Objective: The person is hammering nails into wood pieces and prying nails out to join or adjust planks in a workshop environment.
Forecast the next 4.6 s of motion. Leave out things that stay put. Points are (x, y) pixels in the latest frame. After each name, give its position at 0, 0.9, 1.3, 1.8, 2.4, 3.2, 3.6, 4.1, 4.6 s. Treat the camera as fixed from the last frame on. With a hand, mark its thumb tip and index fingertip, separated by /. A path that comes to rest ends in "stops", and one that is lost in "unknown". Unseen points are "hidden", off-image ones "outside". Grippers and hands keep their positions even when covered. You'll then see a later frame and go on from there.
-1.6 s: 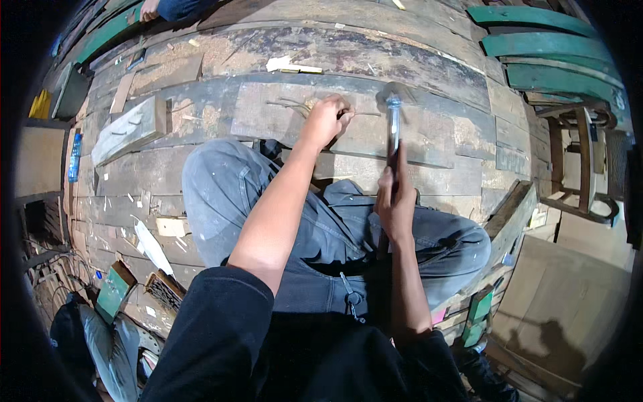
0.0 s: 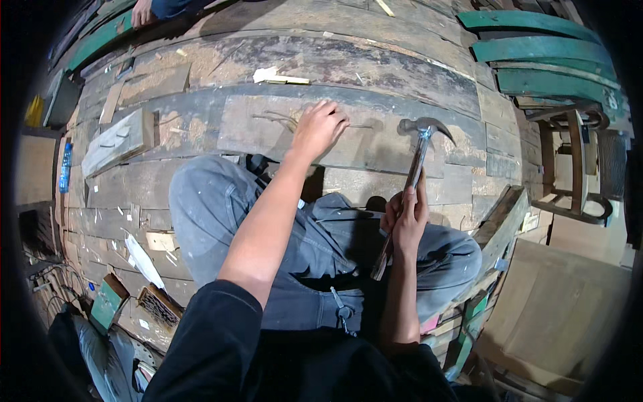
claw hammer: (413, 179) (402, 181) (404, 184) (412, 187) (409, 188) (390, 175) (392, 174) (380, 169) (387, 168)
long rusty nail: (358, 127) (358, 124) (358, 127) (357, 143) (355, 134) (358, 133) (359, 127) stops
left hand: (345, 124)/(343, 120) (345, 133)/(346, 124) (343, 130)/(347, 127) (357, 132)/(369, 128) (328, 131)/(332, 121) (339, 129)/(343, 122) (340, 125)/(344, 117) (348, 128)/(344, 122) (347, 129)/(346, 122)
right hand: (410, 186)/(419, 167) (404, 186)/(408, 169) (407, 186)/(410, 169) (416, 189)/(419, 173) (414, 190)/(415, 172) (387, 191)/(396, 167) (388, 187)/(399, 166) (378, 187)/(390, 163) (380, 189)/(398, 161)

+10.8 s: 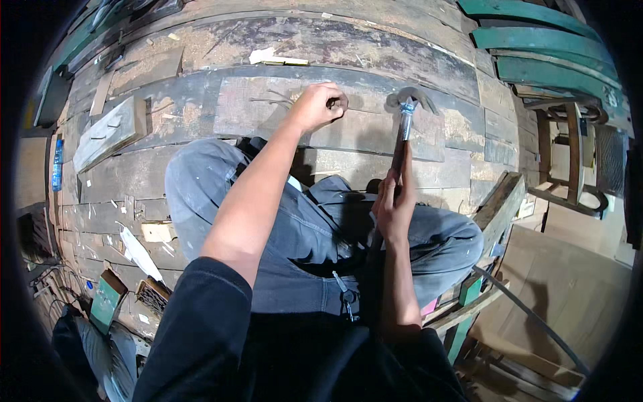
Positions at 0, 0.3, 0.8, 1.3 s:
claw hammer: (400, 151) (381, 153) (396, 149) (404, 149)

